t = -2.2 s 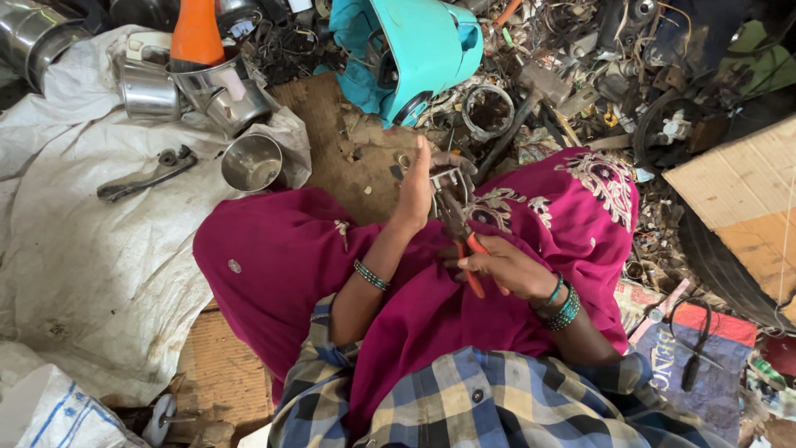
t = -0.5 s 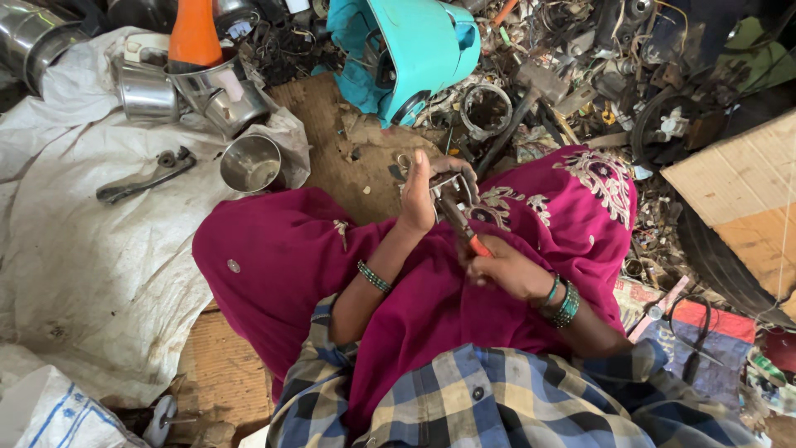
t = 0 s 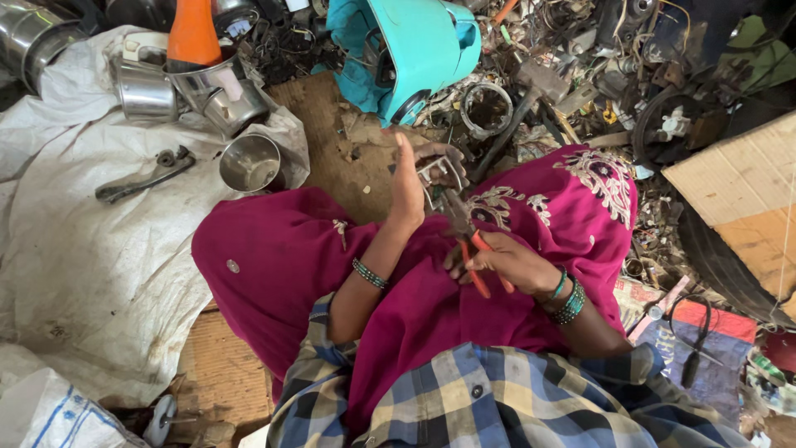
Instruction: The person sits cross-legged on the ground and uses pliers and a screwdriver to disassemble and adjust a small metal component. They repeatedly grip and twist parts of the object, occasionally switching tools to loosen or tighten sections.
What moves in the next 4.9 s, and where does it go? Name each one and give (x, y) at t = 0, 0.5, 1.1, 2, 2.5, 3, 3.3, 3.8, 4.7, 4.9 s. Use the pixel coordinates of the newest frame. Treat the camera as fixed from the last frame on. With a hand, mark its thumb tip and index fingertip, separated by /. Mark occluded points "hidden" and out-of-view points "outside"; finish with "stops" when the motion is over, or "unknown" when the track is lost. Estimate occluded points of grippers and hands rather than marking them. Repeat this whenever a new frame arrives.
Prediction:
small silver metal frame: (438, 180) (410, 167) (367, 162) (383, 167) (396, 175) stops
orange-handled pliers: (470, 239) (487, 211) (423, 231) stops
long screwdriver with dark green handle: hidden (446, 164) (446, 164) (472, 210) (438, 231) (440, 231) (439, 232) (437, 235) (447, 222) (448, 226)
left hand: (396, 138)/(454, 157) (365, 122)/(407, 132) (302, 131)/(350, 129) (335, 118)/(384, 128) (349, 121)/(404, 136) (352, 123)/(408, 139) (348, 125)/(407, 139) stops
right hand: (471, 259)/(457, 260) (485, 231)/(481, 233) (420, 208)/(435, 214) (500, 229)/(480, 218) (465, 248)/(447, 244) (466, 250)/(446, 246) (466, 253)/(447, 251) (459, 261)/(441, 255) (458, 248)/(463, 217) (471, 247)/(463, 222)

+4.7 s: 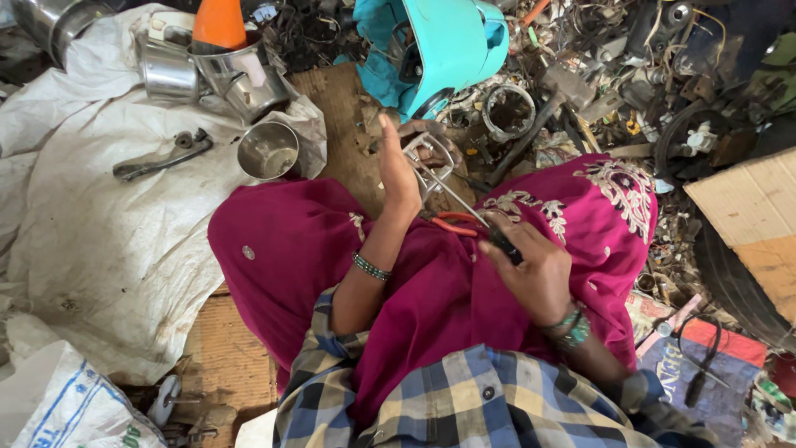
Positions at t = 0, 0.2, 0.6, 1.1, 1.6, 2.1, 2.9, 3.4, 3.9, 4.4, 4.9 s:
right hand: (485, 245)/(493, 214) (499, 244)/(492, 219) (509, 247)/(482, 253) (494, 253)/(477, 262) (492, 245)/(500, 223) (499, 239)/(484, 230) (498, 244)/(483, 236) (489, 241)/(495, 217) (500, 236)/(502, 215) stops

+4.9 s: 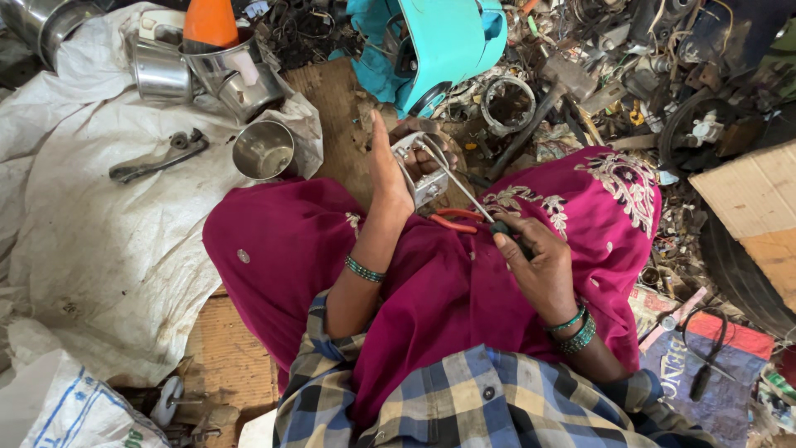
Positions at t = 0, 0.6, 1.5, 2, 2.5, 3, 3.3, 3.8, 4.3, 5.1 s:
long screwdriver with dark green handle: (483, 213) (474, 221) (465, 216) (469, 215) (459, 222) (460, 227) (459, 228) (456, 232) (465, 217) (470, 212)
left hand: (370, 114)/(430, 126) (387, 114)/(434, 126) (380, 118)/(424, 128) (371, 108)/(427, 126) (377, 111)/(436, 131) (375, 115)/(436, 133) (371, 117)/(433, 132) (370, 123)/(430, 129) (372, 122)/(428, 127) (367, 111)/(427, 127)
right hand: (498, 238)/(499, 217) (498, 241)/(472, 226) (469, 245)/(473, 215) (487, 239)/(476, 213) (484, 241)/(464, 225) (485, 241)/(456, 238) (487, 242)/(458, 241) (474, 255)/(455, 240) (476, 242)/(479, 216) (489, 234)/(477, 216)

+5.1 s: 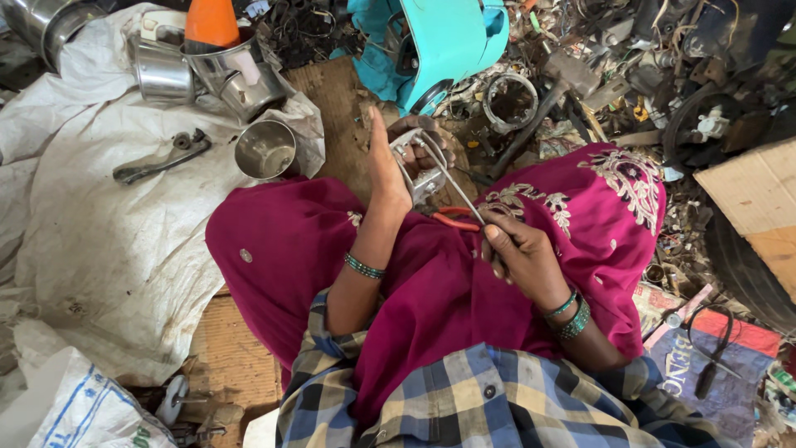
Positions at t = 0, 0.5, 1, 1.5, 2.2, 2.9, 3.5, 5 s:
small silver metal frame: (418, 163) (418, 162) (417, 160) (418, 158) (388, 144) (389, 150) (425, 160) (438, 159)
long screwdriver with dark green handle: (473, 209) (473, 215) (469, 214) (477, 192) (504, 137) (478, 158) (475, 154) (485, 158)
left hand: (368, 109)/(428, 124) (373, 116)/(429, 127) (374, 119)/(424, 124) (375, 114)/(422, 121) (337, 103)/(380, 110) (335, 115)/(388, 113) (368, 118)/(416, 124) (398, 107)/(444, 119)
right hand: (492, 231)/(480, 214) (495, 234)/(471, 224) (479, 239)/(470, 216) (488, 219)/(490, 194) (510, 157)/(514, 135) (478, 186)/(482, 175) (473, 181)/(475, 171) (575, 106)/(586, 100)

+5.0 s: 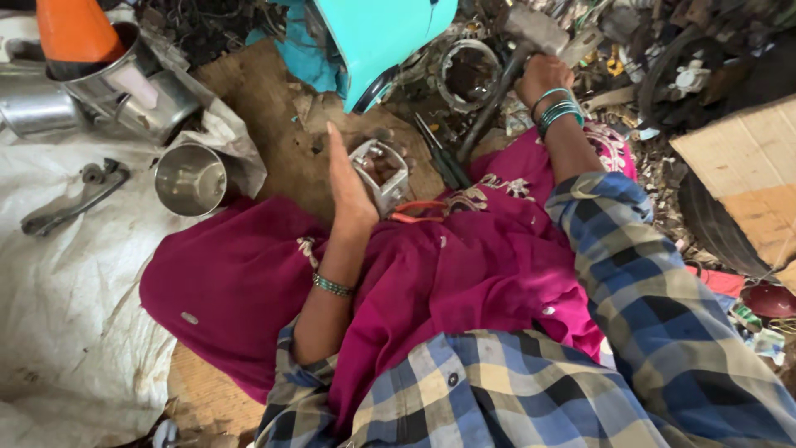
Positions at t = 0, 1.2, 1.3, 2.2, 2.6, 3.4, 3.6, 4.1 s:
small silver metal frame: (379, 174) (372, 180) (374, 183) (366, 182) (366, 181) (360, 182) (364, 184) (372, 184)
screwdriver with thick black handle: hidden (573, 109) (600, 118) (409, 226) (412, 226) (408, 229) (406, 237) (408, 236)
left hand: (326, 126)/(378, 131) (322, 132)/(375, 139) (323, 134)/(376, 141) (299, 136)/(377, 144) (297, 140)/(372, 141) (289, 148)/(366, 143) (291, 150)/(365, 146) (299, 148)/(372, 143)
right hand: (522, 79)/(533, 71) (605, 122)/(609, 114) (625, 138)/(627, 123) (417, 244)/(411, 214) (418, 248)/(419, 215) (428, 247)/(414, 220) (426, 250)/(407, 229) (429, 246)/(406, 225)

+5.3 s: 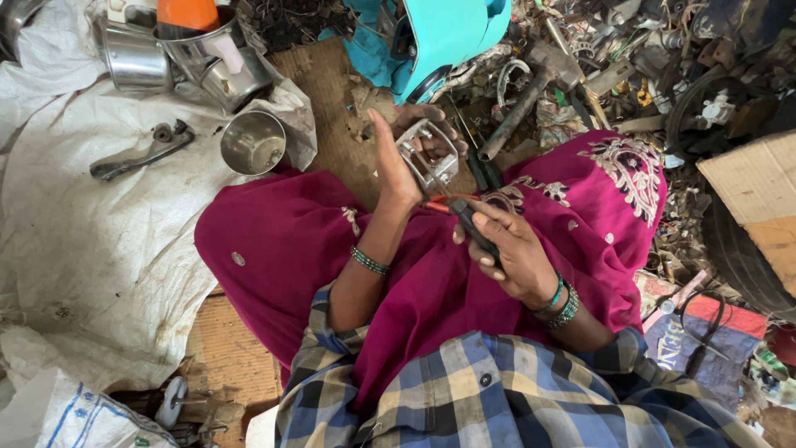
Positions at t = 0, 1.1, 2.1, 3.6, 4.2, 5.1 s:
small silver metal frame: (427, 154) (435, 157) (441, 162) (442, 161) (445, 164) (439, 159)
screwdriver with thick black handle: (459, 208) (465, 210) (463, 214) (481, 211) (476, 212) (479, 202)
left hand: (367, 112)/(435, 115) (391, 118)/(451, 126) (395, 119)/(456, 132) (393, 126)/(454, 123) (402, 126)/(460, 133) (392, 124)/(448, 124)
right hand: (481, 216)/(456, 202) (475, 223)/(463, 208) (460, 229)/(466, 203) (474, 218)/(492, 201) (471, 222)/(470, 235) (466, 209)/(484, 204)

